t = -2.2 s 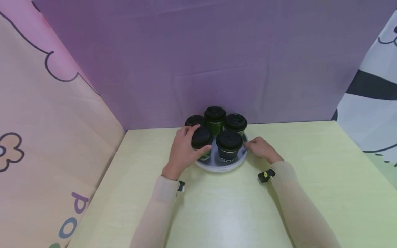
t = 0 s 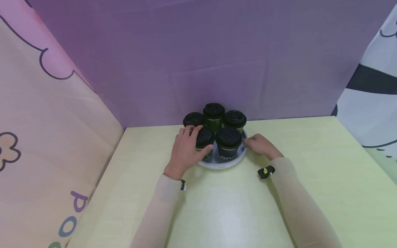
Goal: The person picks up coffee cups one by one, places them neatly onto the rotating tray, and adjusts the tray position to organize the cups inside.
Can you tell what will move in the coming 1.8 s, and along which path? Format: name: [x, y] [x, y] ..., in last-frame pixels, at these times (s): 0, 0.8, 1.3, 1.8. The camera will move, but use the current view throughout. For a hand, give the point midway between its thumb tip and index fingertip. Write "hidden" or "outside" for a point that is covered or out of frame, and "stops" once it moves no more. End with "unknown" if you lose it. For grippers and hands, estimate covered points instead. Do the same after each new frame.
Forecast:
left hand: [208, 136] [208, 136] [207, 136] [200, 132]

